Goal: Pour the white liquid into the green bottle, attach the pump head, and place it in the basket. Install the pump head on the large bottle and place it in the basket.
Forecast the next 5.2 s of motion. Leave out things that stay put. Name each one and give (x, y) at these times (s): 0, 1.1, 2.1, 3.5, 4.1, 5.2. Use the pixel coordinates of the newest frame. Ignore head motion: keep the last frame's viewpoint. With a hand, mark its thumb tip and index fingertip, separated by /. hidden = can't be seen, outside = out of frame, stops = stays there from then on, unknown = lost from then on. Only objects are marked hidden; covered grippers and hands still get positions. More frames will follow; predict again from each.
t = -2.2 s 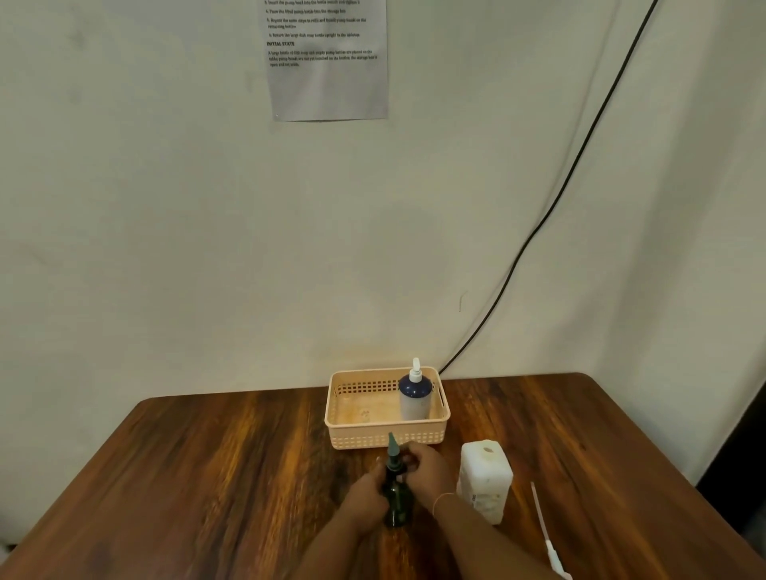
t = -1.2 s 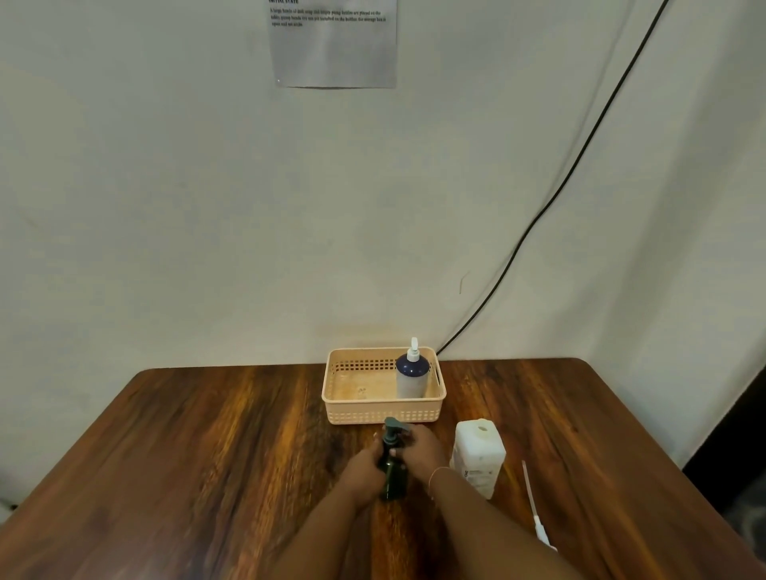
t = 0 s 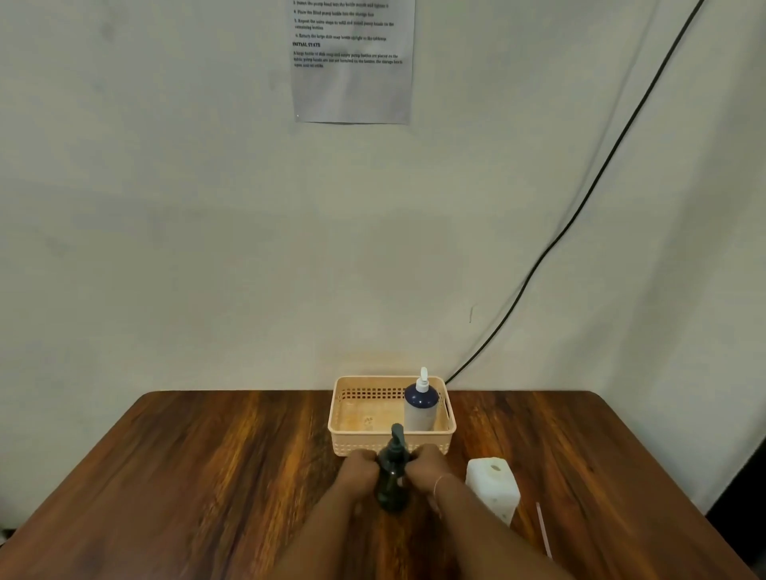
dark green bottle: (393, 484) (374, 402) (375, 410) stops
green pump head: (397, 440) (377, 373) stops
large white bottle: (492, 490) (492, 490) (492, 490) (481, 500) (470, 501) hidden
left hand: (376, 464)/(394, 468) (370, 404)/(373, 383) (365, 404)/(358, 393) (469, 505)/(460, 481) (458, 511)/(470, 495) unknown
right hand: (401, 473)/(401, 465) (376, 403)/(378, 396) (388, 419)/(392, 398) (458, 494)/(501, 478) (455, 493)/(485, 481) unknown

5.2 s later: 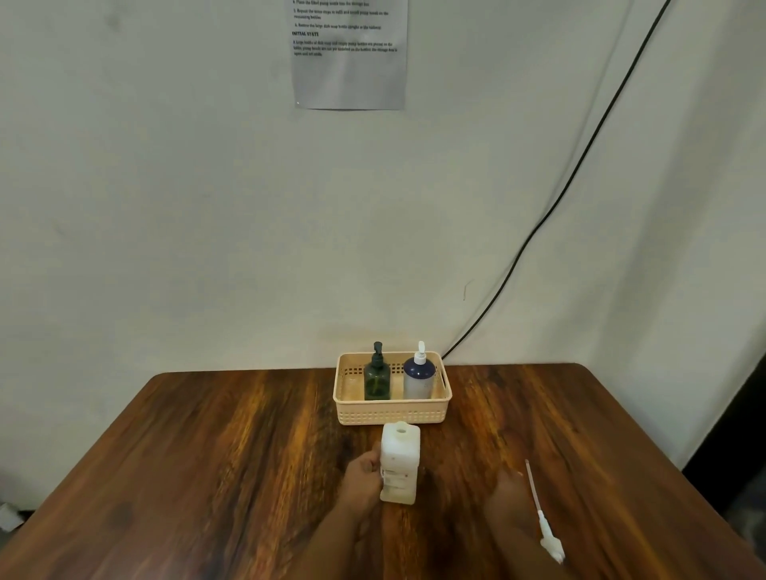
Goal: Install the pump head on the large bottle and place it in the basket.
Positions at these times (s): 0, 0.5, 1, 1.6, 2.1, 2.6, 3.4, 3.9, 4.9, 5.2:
white pump head with tube: (548, 537) hidden hidden (456, 437) (434, 419) (396, 413) (400, 418) stops

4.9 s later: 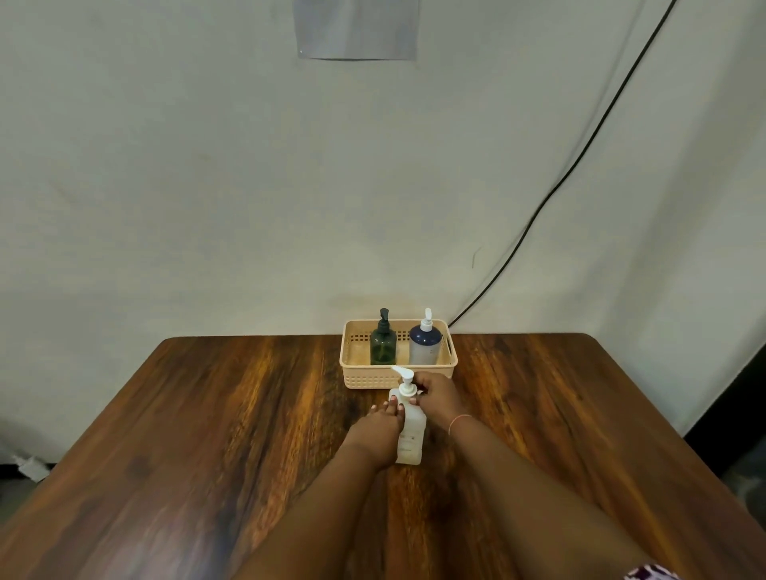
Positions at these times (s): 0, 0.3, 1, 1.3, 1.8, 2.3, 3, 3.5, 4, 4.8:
left hand: (386, 441)/(403, 395) (385, 439)/(404, 397) (384, 436)/(403, 395) (383, 437)/(403, 398) (382, 436)/(402, 398) (381, 436)/(403, 397) (384, 437)/(401, 405) (384, 436)/(402, 398) (382, 436)/(403, 398) (399, 433)/(404, 416)
right hand: (409, 397)/(404, 377) (400, 399)/(410, 383) (406, 398)/(407, 375) (400, 400)/(410, 384) (404, 405)/(411, 379) (404, 397)/(405, 377) (396, 401)/(412, 388) (402, 407)/(408, 387) (403, 404)/(412, 390) (413, 426)/(417, 416)

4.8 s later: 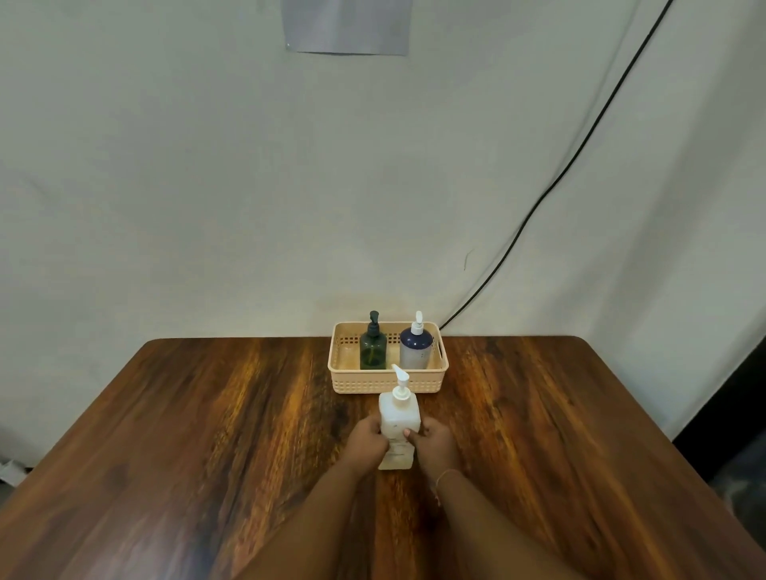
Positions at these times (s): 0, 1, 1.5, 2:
large white bottle: (399, 431) (472, 349) (466, 349) (466, 348)
white pump head with tube: (401, 384) (473, 313) stops
left hand: (388, 440)/(393, 421) (470, 357)/(469, 338) (457, 361)/(462, 339) (460, 358)/(463, 339)
right hand: (402, 433)/(407, 422) (480, 348)/(481, 347) (476, 345)/(474, 345) (479, 349)/(483, 340)

